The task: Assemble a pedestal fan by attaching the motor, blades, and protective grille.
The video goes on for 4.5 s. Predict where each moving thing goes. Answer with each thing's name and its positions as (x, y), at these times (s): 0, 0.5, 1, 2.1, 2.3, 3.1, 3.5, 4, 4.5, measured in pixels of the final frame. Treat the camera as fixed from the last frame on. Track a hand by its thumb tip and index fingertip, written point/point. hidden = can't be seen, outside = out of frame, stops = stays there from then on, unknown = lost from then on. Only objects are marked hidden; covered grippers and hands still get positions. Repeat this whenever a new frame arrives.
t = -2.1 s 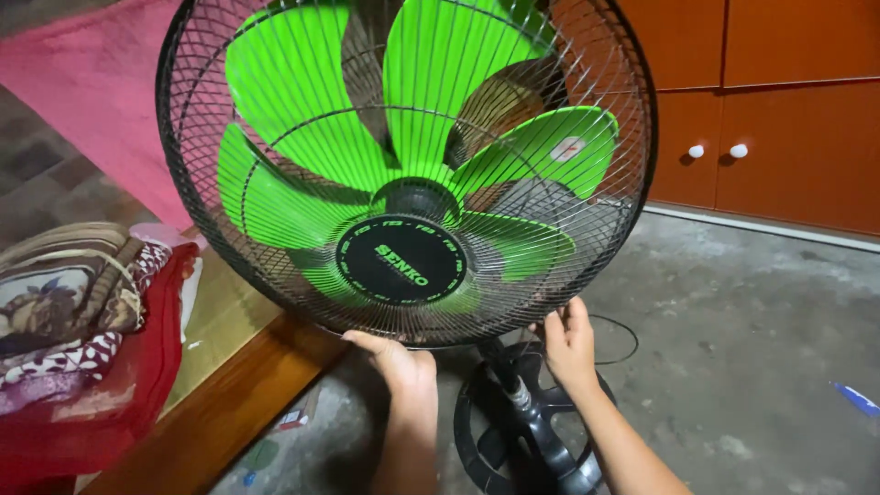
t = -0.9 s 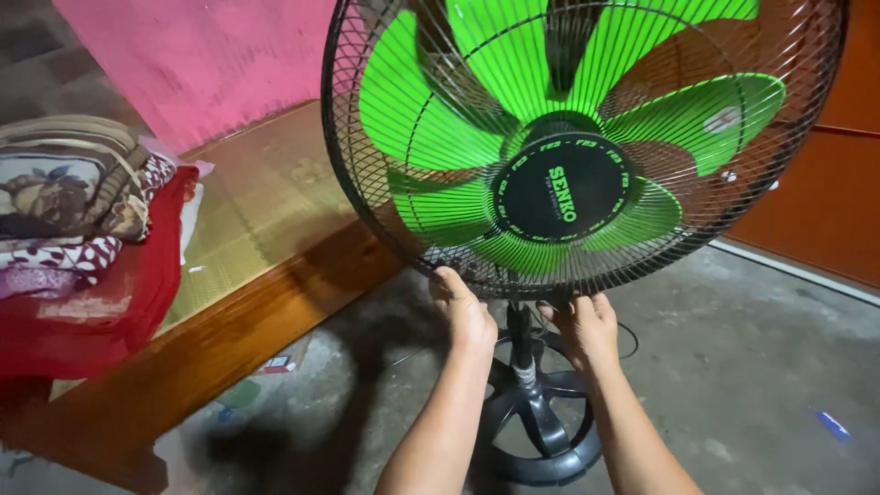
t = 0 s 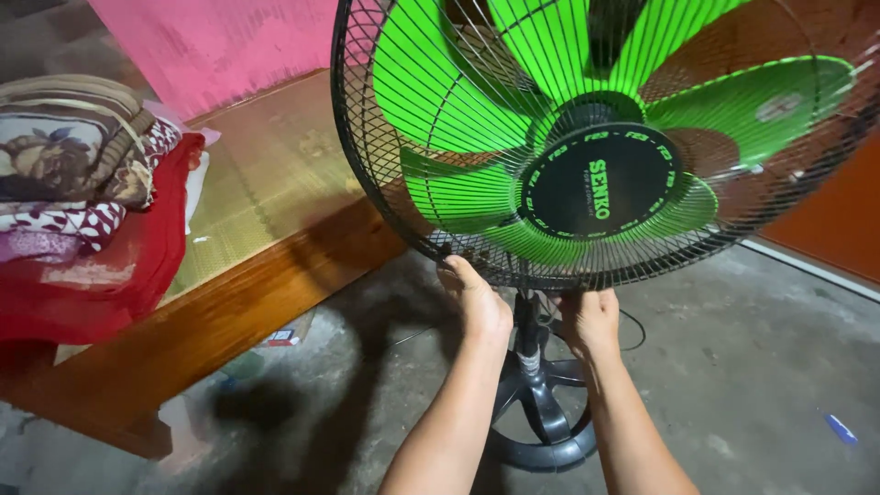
pedestal fan with green blades and black wire grille: (594, 143) (600, 146) (609, 147) (562, 156) (551, 157) (560, 161) (598, 159) (616, 152) (618, 153)
left hand: (451, 258)/(440, 262) (448, 266)/(442, 264) (454, 276)/(449, 267) (440, 288)/(467, 255) (440, 286)/(471, 250) (439, 286)/(468, 250) (448, 287)/(476, 263) (464, 288)/(491, 264) (478, 292)/(480, 284)
right hand: (582, 276)/(570, 277) (584, 272)/(570, 269) (585, 271)/(573, 272) (678, 291)/(672, 276) (674, 276)/(664, 262) (606, 297)/(604, 284) (608, 282)/(597, 274) (607, 277)/(583, 267) (604, 279)/(580, 264)

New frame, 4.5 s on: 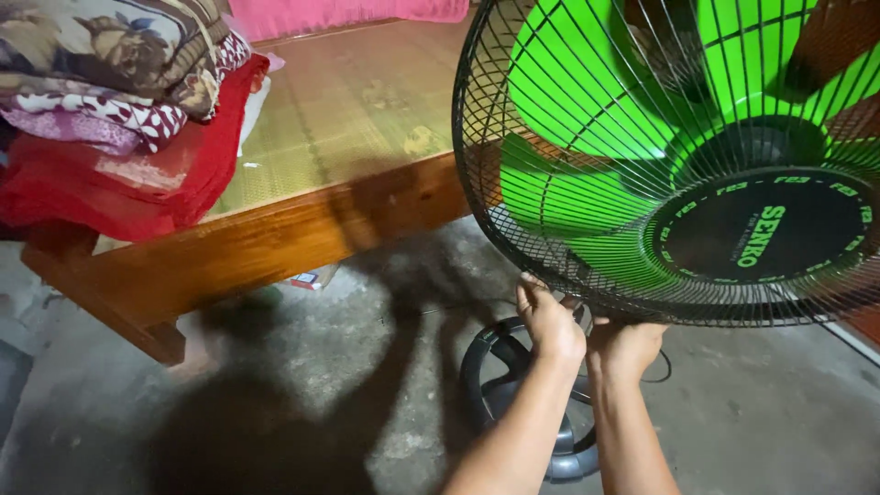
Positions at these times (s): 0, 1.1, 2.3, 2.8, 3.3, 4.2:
pedestal fan with green blades and black wire grille: (736, 168) (715, 172) (728, 123) (756, 120) (717, 132) (677, 135)
left hand: (527, 277)/(528, 269) (473, 210)/(483, 218) (460, 28)/(469, 22) outside outside (532, 283)/(468, 242)
right hand: (673, 300)/(647, 277) (653, 288)/(640, 264) unknown

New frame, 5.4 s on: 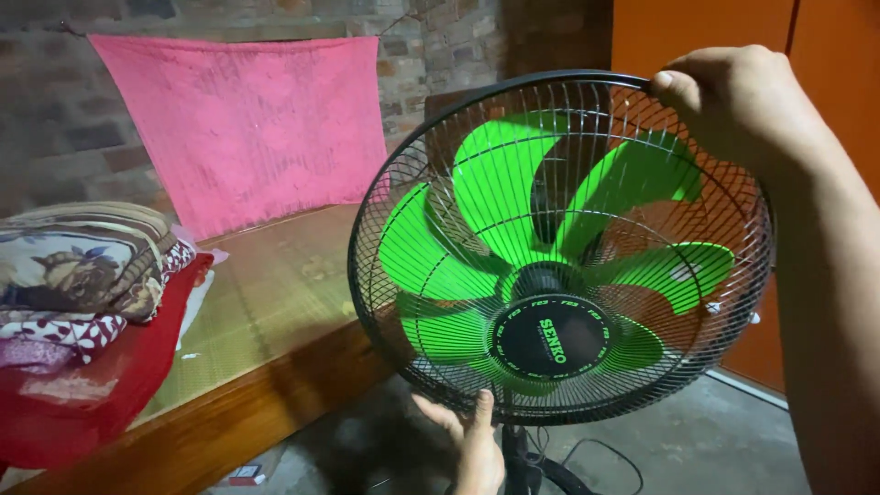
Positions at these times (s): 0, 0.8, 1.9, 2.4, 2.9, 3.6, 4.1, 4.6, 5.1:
pedestal fan with green blades and black wire grille: (547, 278) (537, 286) (557, 279) (560, 283) (562, 279) (562, 286) (556, 296) stops
left hand: (488, 398)/(421, 398) (502, 388)/(422, 389) (494, 391)/(430, 389) (469, 399)/(424, 402) (389, 341)/(400, 342) (423, 387)/(423, 381) (411, 378)/(419, 366) (414, 372)/(414, 364) (441, 393)/(442, 382)
right hand: (658, 81)/(669, 74) (473, 99)/(478, 79) unknown

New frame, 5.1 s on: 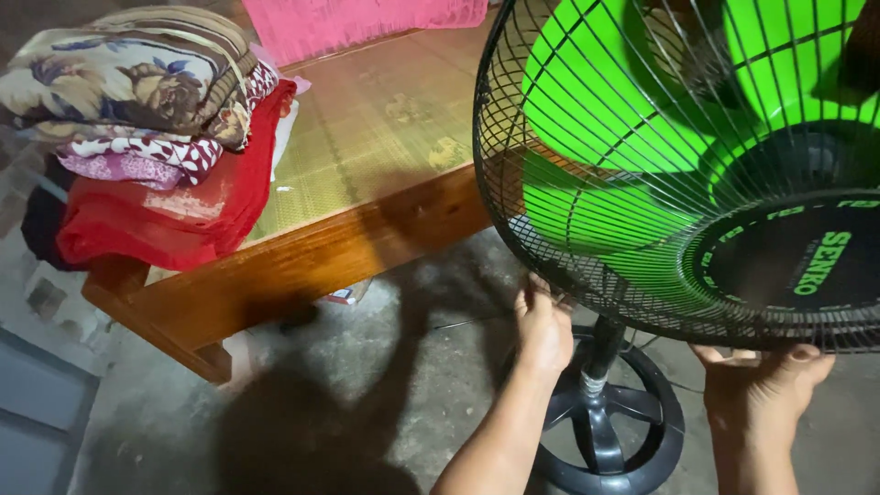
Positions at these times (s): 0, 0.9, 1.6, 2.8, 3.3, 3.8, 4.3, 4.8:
pedestal fan with green blades and black wire grille: (756, 182) (776, 182) (752, 181) (686, 176) (658, 168) (676, 167) (661, 163) (667, 167)
left hand: (540, 276)/(540, 264) (567, 290)/(570, 273) (577, 288)/(589, 273) (617, 299)/(647, 275) (611, 303)/(628, 281) (617, 297)/(644, 279) (603, 305)/(624, 287) (532, 318)/(530, 315)
right hand: (799, 345)/(809, 312) (847, 348)/(782, 301) (805, 332)/(776, 307) (855, 341)/(837, 316) (838, 338)/(807, 320) outside outside outside

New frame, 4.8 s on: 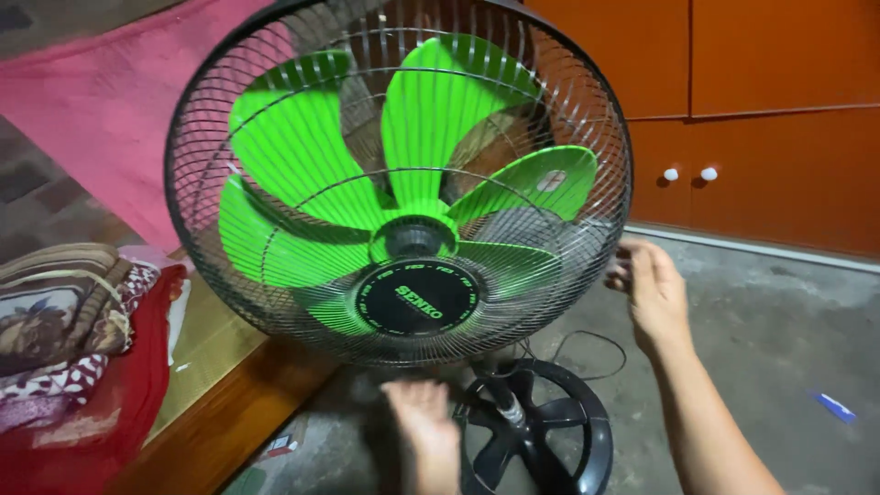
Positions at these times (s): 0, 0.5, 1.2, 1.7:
pedestal fan with green blades and black wire grille: (410, 234) (417, 266) stops
left hand: (385, 386)/(398, 381) (278, 358)/(207, 363) (351, 404)/(301, 388) (460, 483)/(429, 448)
right hand: (637, 250)/(620, 244) (654, 318)/(662, 304) outside outside

